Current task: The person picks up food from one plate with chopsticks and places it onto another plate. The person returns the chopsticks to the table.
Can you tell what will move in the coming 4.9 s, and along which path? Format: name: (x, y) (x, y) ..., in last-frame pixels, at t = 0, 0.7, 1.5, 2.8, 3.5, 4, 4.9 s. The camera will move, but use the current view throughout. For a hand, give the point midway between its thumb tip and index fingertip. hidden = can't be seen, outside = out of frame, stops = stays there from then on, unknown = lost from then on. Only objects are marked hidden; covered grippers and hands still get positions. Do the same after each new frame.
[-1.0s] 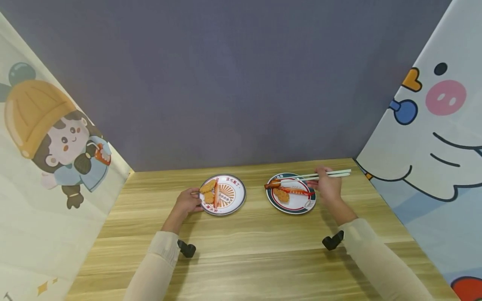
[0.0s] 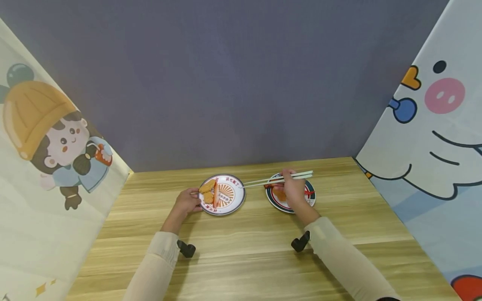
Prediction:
pale green chopsticks: (277, 180) (261, 182) (252, 183) (251, 184) (257, 184) (262, 182) (279, 177)
red-tipped crab leg: (215, 195) (215, 195) (215, 195) (219, 195) (226, 191) (229, 188) (243, 179)
right hand: (285, 172) (268, 173) (257, 175) (258, 177) (266, 177) (273, 176) (290, 171)

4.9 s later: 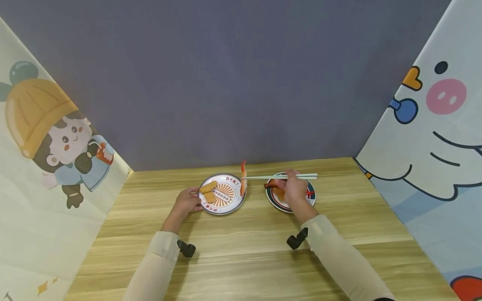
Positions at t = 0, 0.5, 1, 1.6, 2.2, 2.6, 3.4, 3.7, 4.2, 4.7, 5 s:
pale green chopsticks: (279, 177) (294, 176) (310, 175) (331, 174) (349, 171) (347, 171) (328, 173) (320, 173) (305, 174) (289, 174) (284, 174)
red-tipped crab leg: (243, 179) (256, 177) (270, 175) (288, 171) (304, 170) (301, 173) (292, 191) stops
right hand: (290, 171) (306, 170) (323, 169) (344, 168) (362, 165) (358, 164) (337, 167) (330, 167) (314, 168) (298, 168) (291, 168)

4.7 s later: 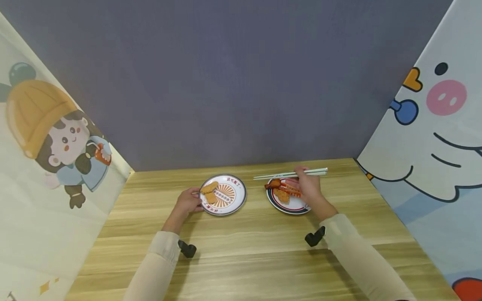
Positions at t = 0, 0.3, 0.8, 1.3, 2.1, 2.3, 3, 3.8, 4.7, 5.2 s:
pale green chopsticks: (291, 175) (285, 175) (271, 178) (261, 180) (245, 183) (244, 183) (241, 182) (246, 181) (261, 182) (275, 181)
long golden fried piece: (209, 187) (209, 187) (209, 187) (209, 187) (209, 187) (209, 187) (212, 187) (213, 186) (222, 189) (237, 186)
right hand: (299, 168) (292, 169) (277, 171) (264, 172) (246, 177) (244, 177) (240, 175) (249, 174) (265, 174) (285, 172)

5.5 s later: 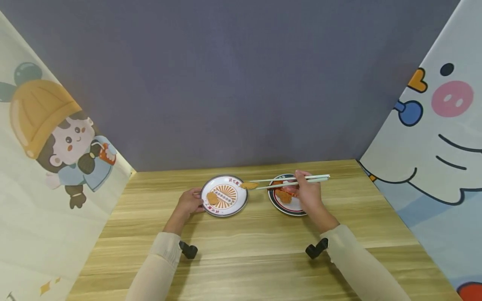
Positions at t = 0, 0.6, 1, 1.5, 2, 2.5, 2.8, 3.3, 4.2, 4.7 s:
pale green chopsticks: (289, 181) (310, 189) (325, 192) (337, 197) (340, 200) (334, 199) (325, 197) (309, 193) (273, 190) (264, 187)
long golden fried piece: (249, 186) (271, 192) (282, 195) (294, 202) stops
right hand: (299, 173) (321, 180) (334, 184) (346, 190) (349, 192) (344, 192) (335, 190) (319, 185) (282, 182) (272, 179)

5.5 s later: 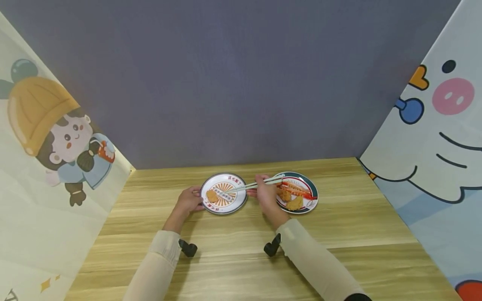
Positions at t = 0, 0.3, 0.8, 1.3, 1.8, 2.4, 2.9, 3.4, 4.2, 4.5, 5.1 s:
pale green chopsticks: (253, 186) (251, 186) (243, 186) (240, 187) (236, 187) (239, 187) (244, 185) (251, 183) (269, 181) (276, 180) (290, 176)
golden chicken nugget: (212, 196) (212, 196) (212, 196) (209, 196) (210, 197) (213, 199) (216, 196) (221, 193) (236, 187) (241, 184) (255, 178)
right hand: (258, 177) (254, 178) (247, 178) (243, 179) (237, 180) (240, 179) (246, 177) (254, 176) (277, 173) (285, 171) (301, 167)

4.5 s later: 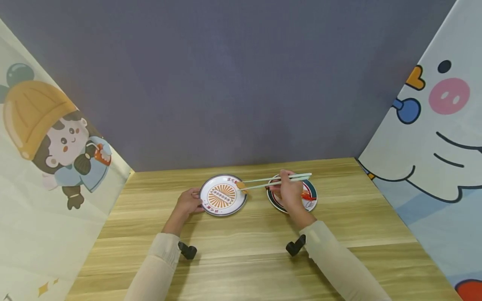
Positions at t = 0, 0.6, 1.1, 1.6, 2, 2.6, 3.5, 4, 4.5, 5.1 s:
pale green chopsticks: (275, 181) (289, 177) (303, 175) (319, 176) (324, 177) (333, 177) (329, 179) (317, 180) (299, 190) (279, 216)
golden chicken nugget: (240, 186) (254, 180) (267, 176) (282, 177) (288, 177) (296, 178) stops
right hand: (283, 172) (299, 168) (314, 168) (331, 169) (336, 170) (343, 170) (337, 174) (324, 174) (298, 184) (273, 215)

